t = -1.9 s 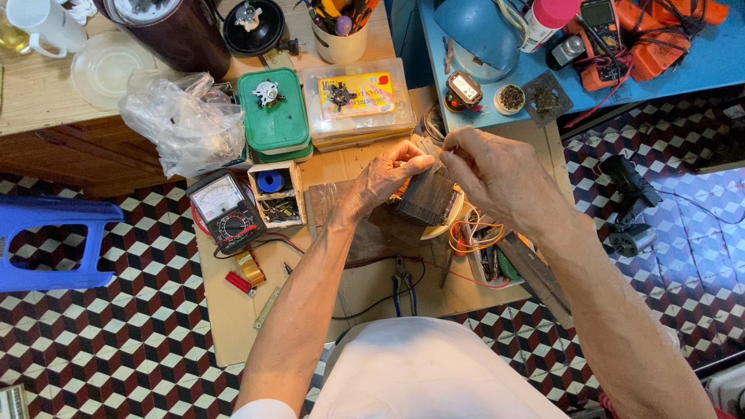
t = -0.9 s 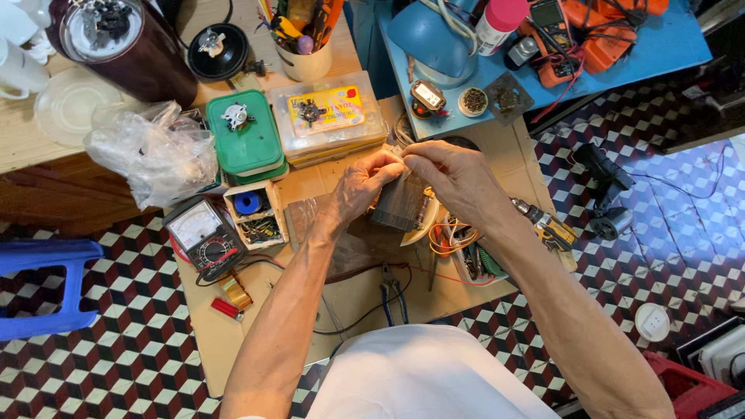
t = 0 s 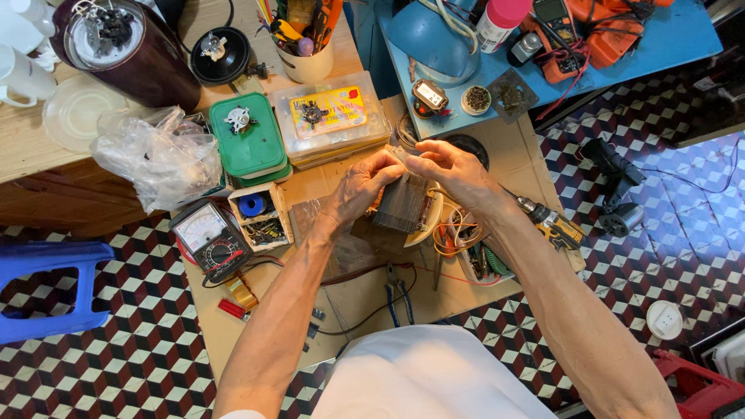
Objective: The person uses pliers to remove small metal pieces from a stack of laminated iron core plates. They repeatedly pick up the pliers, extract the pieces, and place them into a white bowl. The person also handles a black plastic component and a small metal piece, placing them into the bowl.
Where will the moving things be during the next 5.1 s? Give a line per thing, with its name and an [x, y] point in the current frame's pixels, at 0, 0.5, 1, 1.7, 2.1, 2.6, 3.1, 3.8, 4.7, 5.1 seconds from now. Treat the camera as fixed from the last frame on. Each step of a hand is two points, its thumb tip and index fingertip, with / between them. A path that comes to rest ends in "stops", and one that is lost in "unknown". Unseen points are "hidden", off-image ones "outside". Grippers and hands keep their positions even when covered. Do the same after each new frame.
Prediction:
laminated iron core transformer with wires: [402, 204] [400, 205] [401, 206] [399, 208] [399, 204] [387, 210] [394, 199] [395, 210] [395, 218] [392, 218]
hammer with dark wooden handle: hidden hidden hidden hidden hidden [518, 257] [510, 252] [492, 206] [442, 204] [432, 202]
left hand: [397, 168]/[399, 175] [395, 169]/[398, 176] [393, 171]/[395, 178] [393, 170]/[394, 180] [390, 171]/[397, 176] [388, 168]/[386, 181] [399, 174]/[398, 170] [404, 204]/[401, 182] [403, 215]/[398, 188] [401, 216]/[398, 187]
right hand: [413, 161]/[416, 149] [410, 166]/[412, 165] [410, 168]/[409, 171] [407, 171]/[404, 177] [456, 153]/[440, 156] [491, 259]/[499, 243] [489, 256]/[497, 245] [477, 213]/[480, 198] [427, 205]/[428, 179] [422, 206]/[422, 183]

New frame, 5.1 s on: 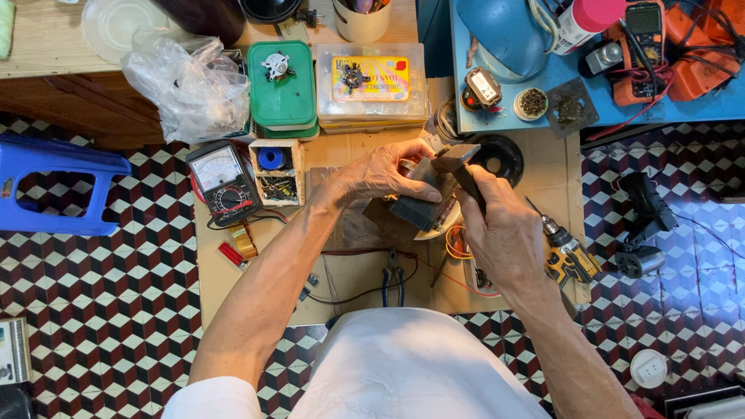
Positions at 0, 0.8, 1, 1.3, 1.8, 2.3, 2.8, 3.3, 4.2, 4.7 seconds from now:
laminated iron core transformer with wires: [424, 199] [427, 196] [432, 190] [434, 189] [433, 190] [443, 195] stops
hammer with dark wooden handle: [477, 198] [540, 266] stops
thin dark metal lamination strip: [448, 153] [448, 153] [448, 153] [448, 153] [455, 149] [492, 164] [494, 151] [472, 151] [473, 163] [478, 164]
thin dark metal lamination strip: [444, 154] [444, 154] [444, 154] [444, 154] [451, 150] [470, 166] [415, 180] [409, 174] stops
left hand: [435, 200]/[438, 167] [441, 196]/[438, 171] [446, 193]/[445, 158] [447, 189]/[424, 125] [448, 185]/[416, 135] [470, 175]/[463, 152] [422, 178]/[423, 178] [416, 179]/[416, 180] [422, 182]/[422, 176] [424, 182]/[424, 175]
right hand: [462, 196]/[469, 172] [529, 254]/[545, 242] [523, 252]/[538, 240] [474, 165]/[476, 160] [447, 134]/[447, 134] [485, 146]/[477, 143] [501, 140]/[509, 113] [468, 146]/[482, 128] [464, 161]/[474, 145] [477, 155]/[489, 139]

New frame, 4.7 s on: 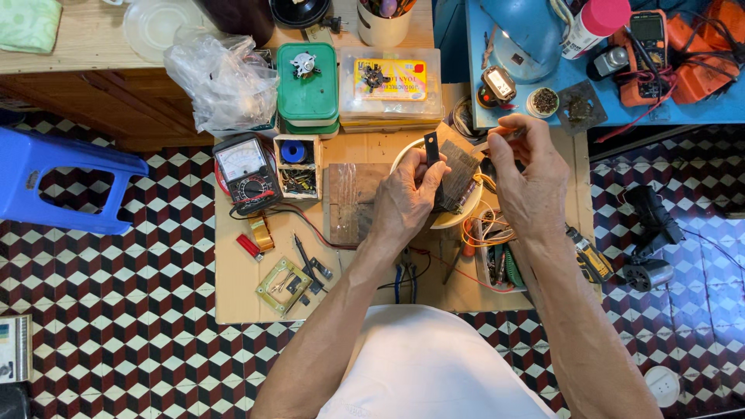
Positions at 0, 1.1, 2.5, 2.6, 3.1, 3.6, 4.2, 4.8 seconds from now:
laminated iron core transformer with wires: [458, 177] [455, 178] [451, 185] [451, 182] [446, 177] [444, 164] [426, 172] [446, 173]
thin dark metal lamination strip: [495, 142] [503, 143] [519, 150] [509, 143] [499, 155] [540, 208] [508, 170] [512, 168]
thin dark metal lamination strip: [432, 154] [433, 140] [441, 141] [441, 140] [435, 137] [441, 111] [421, 126] [445, 124]
left hand: [441, 164]/[440, 160] [432, 154]/[434, 141] [457, 159]/[450, 144] [454, 157]/[449, 139] [456, 149]/[445, 137] [456, 132]/[450, 123] [434, 142]/[434, 144] [467, 142]/[460, 141]
right hand: [493, 136]/[504, 121] [504, 147]/[505, 130] [530, 116]/[522, 111] [504, 130]/[513, 109] [497, 167]/[503, 145] [550, 213]/[546, 202] [495, 176]/[523, 148] [488, 170]/[502, 160]

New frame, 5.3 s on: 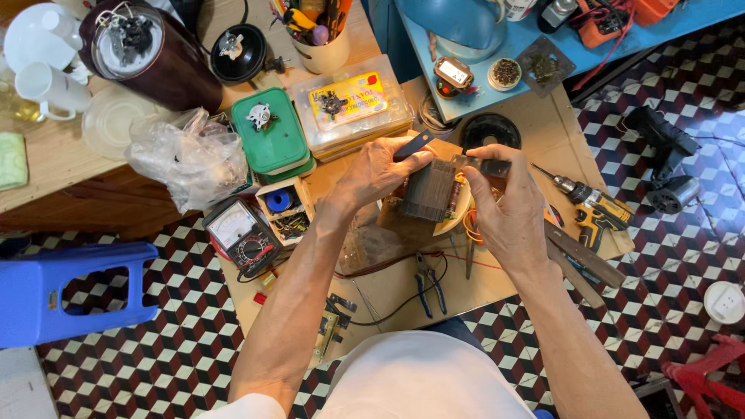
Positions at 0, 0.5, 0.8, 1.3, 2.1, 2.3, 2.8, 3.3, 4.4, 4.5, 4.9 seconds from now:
laminated iron core transformer with wires: [430, 190] [430, 189] [429, 189] [427, 188] [422, 192] [421, 194] [418, 194] stops
thin dark metal lamination strip: [482, 165] [467, 165] [464, 167] [458, 165] [459, 169] [459, 170] [439, 160] [437, 158] [440, 157] [434, 160] [433, 164]
thin dark metal lamination strip: [412, 147] [407, 153] [404, 161] [402, 159] [405, 162] [404, 163] [401, 160] stops
left hand: [430, 154]/[427, 158] [424, 159]/[421, 151] [422, 165]/[417, 147] [419, 164]/[416, 145] [420, 170]/[411, 142] [420, 170]/[408, 142] [417, 169]/[404, 142] [414, 167]/[404, 144] [415, 165]/[408, 152] stops
right hand: [466, 172]/[482, 154] [453, 174]/[470, 154] [451, 174]/[470, 157] [448, 173]/[466, 159] [444, 175]/[463, 163] [444, 174]/[462, 163] [436, 166]/[448, 148] [428, 163]/[437, 142] [441, 147]/[433, 164] [440, 163]/[435, 165] [437, 163]/[438, 155]

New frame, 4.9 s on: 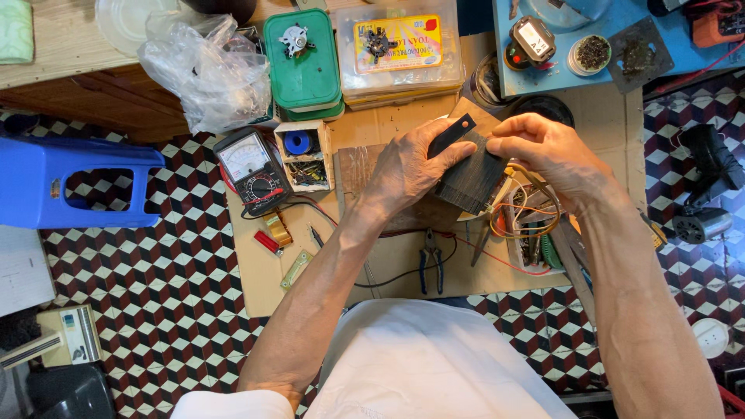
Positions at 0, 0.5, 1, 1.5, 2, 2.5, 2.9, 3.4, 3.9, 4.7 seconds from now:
laminated iron core transformer with wires: [470, 177] [477, 176] [477, 177] [486, 176] [486, 176] [480, 174] [480, 174] [476, 172] [473, 172] [467, 173]
thin dark metal lamination strip: [451, 135] [457, 129] [464, 115] [487, 149] [518, 196] [531, 156] [543, 145] [528, 149] [513, 152] [504, 145]
left hand: [474, 146]/[465, 128] [476, 143]/[472, 123] [486, 149]/[477, 132] [456, 189]/[469, 139] [492, 230]/[472, 162] [484, 193]/[462, 138] [484, 195]/[461, 141] [484, 193]/[460, 140] stops
right hand: [494, 146]/[494, 135] [530, 140]/[520, 135] [589, 161]/[571, 152] [520, 203]/[493, 195] [533, 197]/[516, 181] [518, 166]/[536, 148] [521, 150]/[546, 132] [508, 156]/[531, 139] [500, 160]/[522, 139] [492, 152]/[512, 135]

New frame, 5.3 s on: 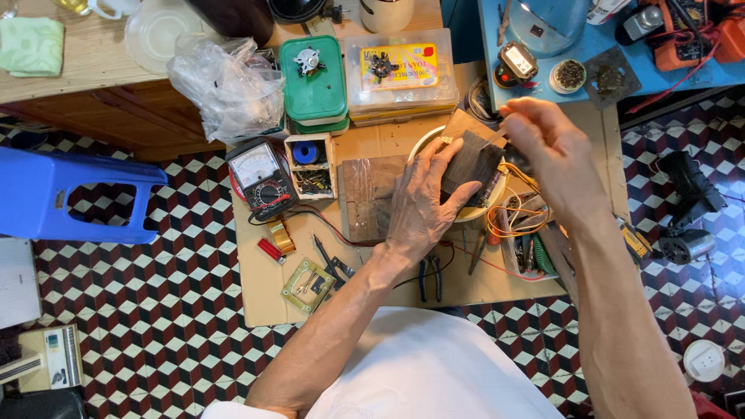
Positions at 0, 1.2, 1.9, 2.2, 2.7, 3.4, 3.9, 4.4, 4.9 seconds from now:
laminated iron core transformer with wires: [471, 168] [469, 165] [461, 165] [468, 164] [488, 162] [475, 154] [464, 155] [458, 158] [473, 148]
hammer with dark wooden handle: hidden hidden hidden hidden [572, 247] [583, 220] [542, 148] [514, 154] [545, 164]
left hand: [477, 189]/[455, 141] [474, 189]/[454, 142] [469, 190]/[448, 143] [473, 185]/[453, 138] [482, 172]/[485, 130] [491, 168]/[441, 130] [479, 166]/[444, 130] [475, 166]/[438, 130] [486, 166]/[446, 135]
right hand: [508, 119]/[504, 105] [505, 128]/[488, 124] [476, 141]/[471, 135] [524, 123]/[494, 132] [538, 232]/[554, 224] [565, 215]/[566, 210] [509, 155]/[503, 121] [499, 167]/[497, 137] [525, 138]/[501, 139]

